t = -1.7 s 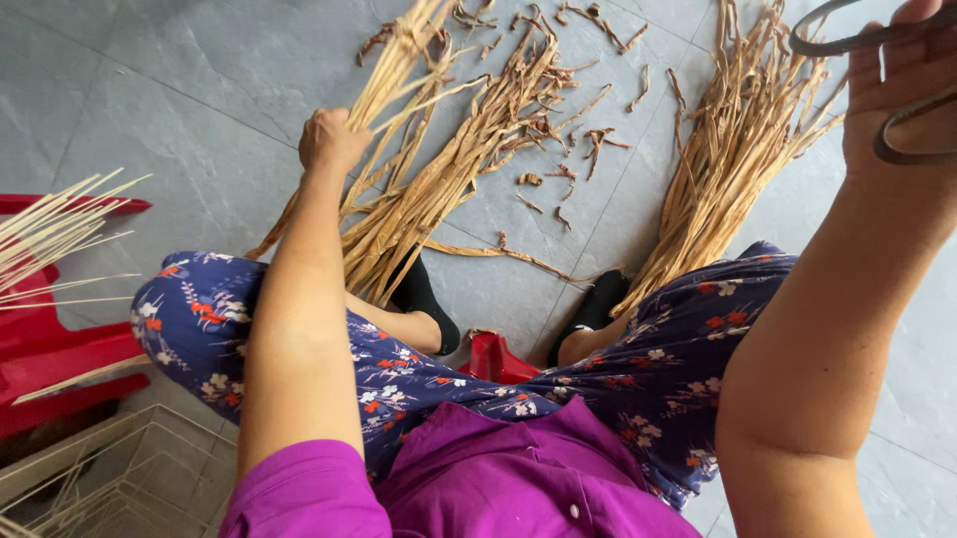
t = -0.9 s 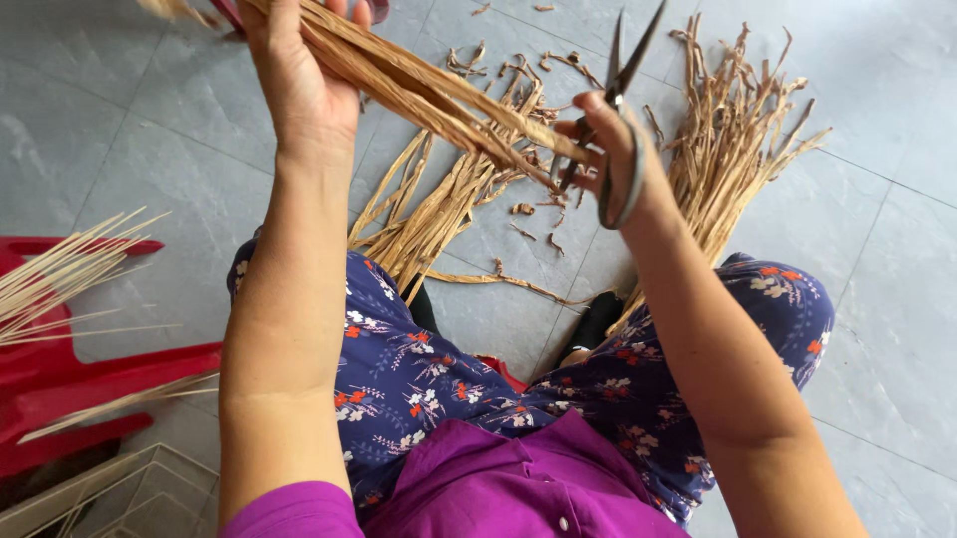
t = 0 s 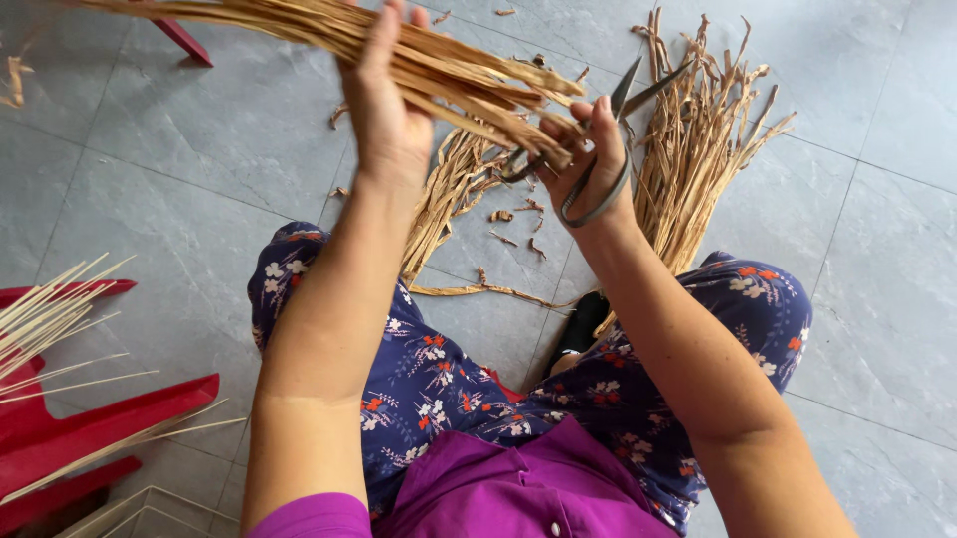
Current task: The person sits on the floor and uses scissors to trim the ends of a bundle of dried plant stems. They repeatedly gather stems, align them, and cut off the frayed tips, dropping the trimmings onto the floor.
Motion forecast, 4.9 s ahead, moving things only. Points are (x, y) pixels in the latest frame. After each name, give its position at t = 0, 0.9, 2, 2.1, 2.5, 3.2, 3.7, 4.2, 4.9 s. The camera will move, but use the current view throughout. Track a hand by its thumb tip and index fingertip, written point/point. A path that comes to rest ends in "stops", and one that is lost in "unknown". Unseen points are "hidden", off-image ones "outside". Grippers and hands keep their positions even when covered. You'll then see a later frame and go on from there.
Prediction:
black metal scissors: (604, 127) (662, 102) (549, 137) (547, 141) (651, 97) (623, 103) (556, 134) (553, 131) (505, 210)
bundle of dried plant stems: (374, 45) (369, 60) (336, 67) (332, 66) (347, 64) (386, 67) (344, 59) (389, 55) (439, 80)
left hand: (384, 18)/outside (393, 35)/(379, 16) (381, 42)/(365, 26) (375, 38)/(358, 23) (388, 44)/(372, 26) (438, 66)/(416, 35) (429, 61)/(402, 34) (473, 86)/(468, 65) (456, 66)/(470, 77)
right hand: (613, 101)/(579, 107) (645, 75)/(633, 72) (517, 155)/(521, 158) (521, 155)/(523, 160) (606, 99)/(620, 80) (566, 114)/(589, 91) (544, 130)/(533, 119) (531, 125)/(537, 118) (482, 205)/(503, 182)

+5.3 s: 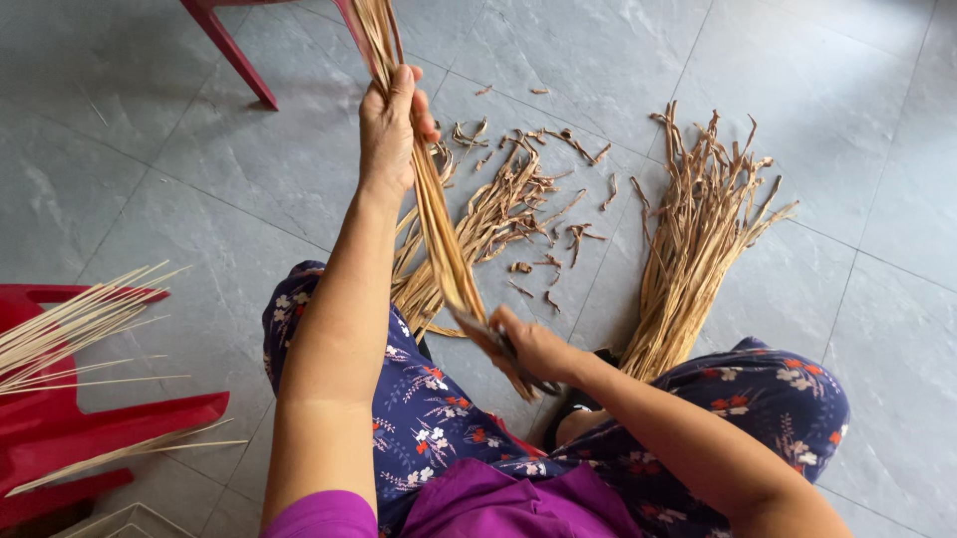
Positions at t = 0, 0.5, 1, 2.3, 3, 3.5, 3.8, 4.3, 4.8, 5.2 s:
black metal scissors: (502, 348) (578, 251) (662, 159) (652, 181) (616, 186) (632, 176) (630, 185) (596, 187) (639, 180) (611, 187)
bundle of dried plant stems: (416, 164) (430, 169) (510, 246) (396, 162) (412, 170) (418, 183) (405, 169) (419, 186) (404, 186) (430, 213)
left hand: (404, 70)/(422, 79) (458, 115)/(470, 135) (556, 245)/(558, 233) (418, 163)/(419, 189) (426, 183)/(432, 204) (431, 194)/(440, 208) (418, 179)/(424, 202) (432, 200)/(441, 210) (427, 191)/(418, 182) (453, 218)/(449, 206)
right hand: (493, 356)/(496, 326) (556, 266)/(560, 242) (627, 164)/(639, 143) (631, 191)/(623, 177) (636, 185)/(587, 188) (650, 174)/(610, 175) (640, 181)/(602, 187) (623, 181)/(570, 191) (616, 185)/(616, 173) (582, 205)/(588, 195)

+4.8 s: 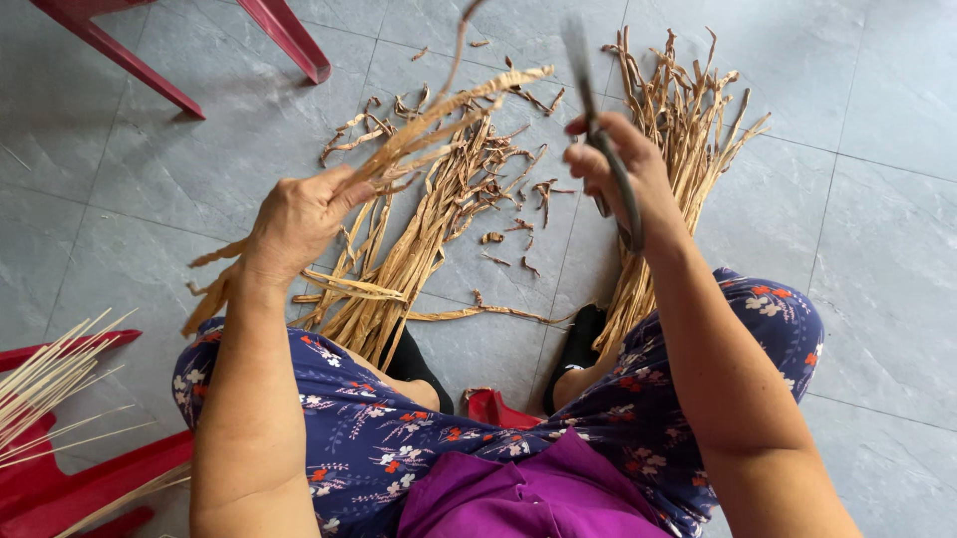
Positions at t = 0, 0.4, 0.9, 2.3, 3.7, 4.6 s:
black metal scissors: (597, 138) (569, 149) (541, 186) (497, 208) (656, 128) outside
bundle of dried plant stems: (347, 187) (381, 210) (357, 172) (383, 187) (586, 169) (661, 199)
left hand: (371, 188)/(363, 178) (405, 212)/(401, 198) (373, 155)/(400, 182) (409, 166)/(431, 196) (596, 204)/(577, 123) (653, 284)/(631, 248)
right hand: (571, 149)/(573, 132) (540, 176)/(548, 161) (518, 209)/(520, 184) (476, 243)/(497, 196) (598, 105)/(615, 85) outside

